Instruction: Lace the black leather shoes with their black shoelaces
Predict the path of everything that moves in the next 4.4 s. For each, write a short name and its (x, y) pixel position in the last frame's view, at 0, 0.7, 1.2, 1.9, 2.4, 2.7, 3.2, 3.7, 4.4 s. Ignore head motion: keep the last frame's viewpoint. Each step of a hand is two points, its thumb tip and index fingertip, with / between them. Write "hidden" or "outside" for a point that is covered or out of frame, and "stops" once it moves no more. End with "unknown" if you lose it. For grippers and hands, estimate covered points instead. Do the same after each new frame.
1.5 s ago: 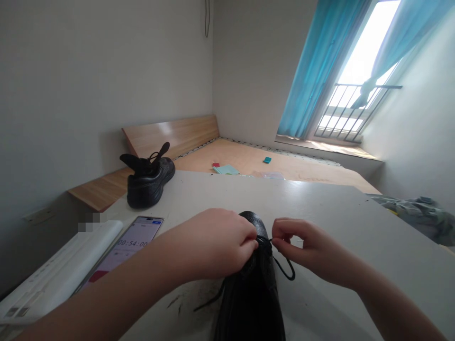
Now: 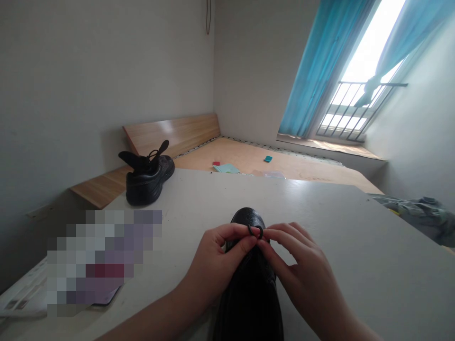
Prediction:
black shoelace: (256, 233) (257, 235) (254, 236) (255, 237) (254, 238) (257, 242) (269, 245) (260, 246) (259, 241)
left hand: (258, 236)/(262, 236) (256, 232)/(243, 238) (251, 232)/(260, 231) (259, 237)/(263, 255) (261, 235)/(263, 247) (258, 244)/(263, 239) (254, 248)/(269, 247) (246, 245)/(255, 247) (252, 245)/(242, 252)
right hand: (260, 241)/(258, 244) (261, 239)/(256, 246) (259, 242)/(256, 247) (262, 242)/(259, 248) (262, 250)/(258, 255) (260, 248)/(263, 253) (259, 241)/(264, 253) (263, 244)/(258, 246) (268, 228)/(269, 241)

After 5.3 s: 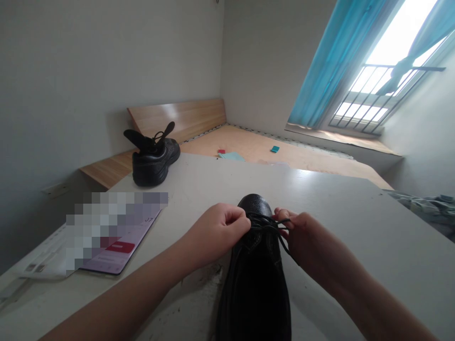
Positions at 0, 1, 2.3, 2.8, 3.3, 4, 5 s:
black leather shoe: (255, 270) hidden (407, 211) hidden hidden (409, 207) (409, 207)
black leather shoe: (155, 163) (155, 163) (160, 158) (158, 162) (222, 192) (267, 240) (251, 269)
black shoelace: (268, 224) hidden (401, 187) hidden hidden (411, 182) (411, 182)
black insoles: (144, 142) (144, 142) (142, 141) (149, 141) (227, 161) (279, 213) (276, 219)
left hand: (250, 221)/(232, 232) (246, 205)/(247, 218) (168, 171)/(147, 152) (154, 167)/(155, 162) (221, 203)/(220, 191) outside/(280, 296) (244, 253)/(253, 222)

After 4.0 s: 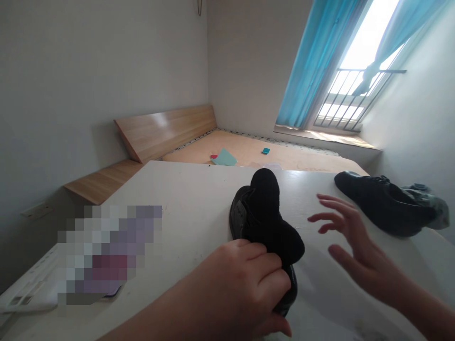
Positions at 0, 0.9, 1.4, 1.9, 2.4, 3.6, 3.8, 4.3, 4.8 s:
black leather shoe: (260, 244) (245, 274) (246, 279) (252, 280) (254, 284) (237, 293) stops
black shoelace: hidden hidden hidden (311, 201) (270, 218) stops
black insoles: (269, 217) (265, 223) (261, 204) (251, 223) (249, 224) (301, 269) (315, 246) (272, 260) (253, 251)
left hand: outside/(274, 297) (239, 259)/(245, 228) (234, 251)/(241, 228) (237, 218)/(229, 220) (236, 213)/(242, 209) (241, 282)/(242, 180) outside/(247, 181) (234, 252)/(244, 200) (211, 230)/(239, 202)
right hand: (328, 236)/(325, 200) (254, 235)/(259, 229) (237, 227)/(234, 221) (296, 192)/(306, 204) (264, 205)/(264, 207) (267, 220)/(260, 227) (265, 219)/(257, 222) (267, 247)/(293, 253) (237, 227)/(248, 233)

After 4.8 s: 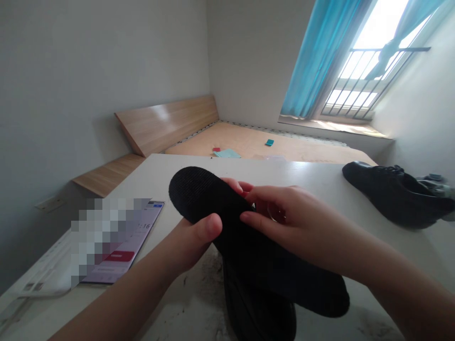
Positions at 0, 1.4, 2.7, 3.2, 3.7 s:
black leather shoe: (257, 301) (257, 301) (272, 274) (275, 281) (270, 281)
black insoles: (256, 244) (245, 242) hidden (359, 302) (321, 288)
left hand: (210, 222)/(241, 193) (171, 166)/(228, 172) (258, 199)/(246, 209) (253, 207)/(260, 214) (241, 218)/(257, 220)
right hand: (239, 219)/(251, 225) (223, 239)/(236, 233) unknown

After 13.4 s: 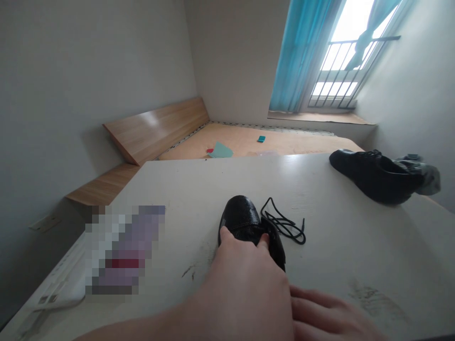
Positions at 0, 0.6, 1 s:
black shoelace: (282, 223) (282, 223) (260, 197)

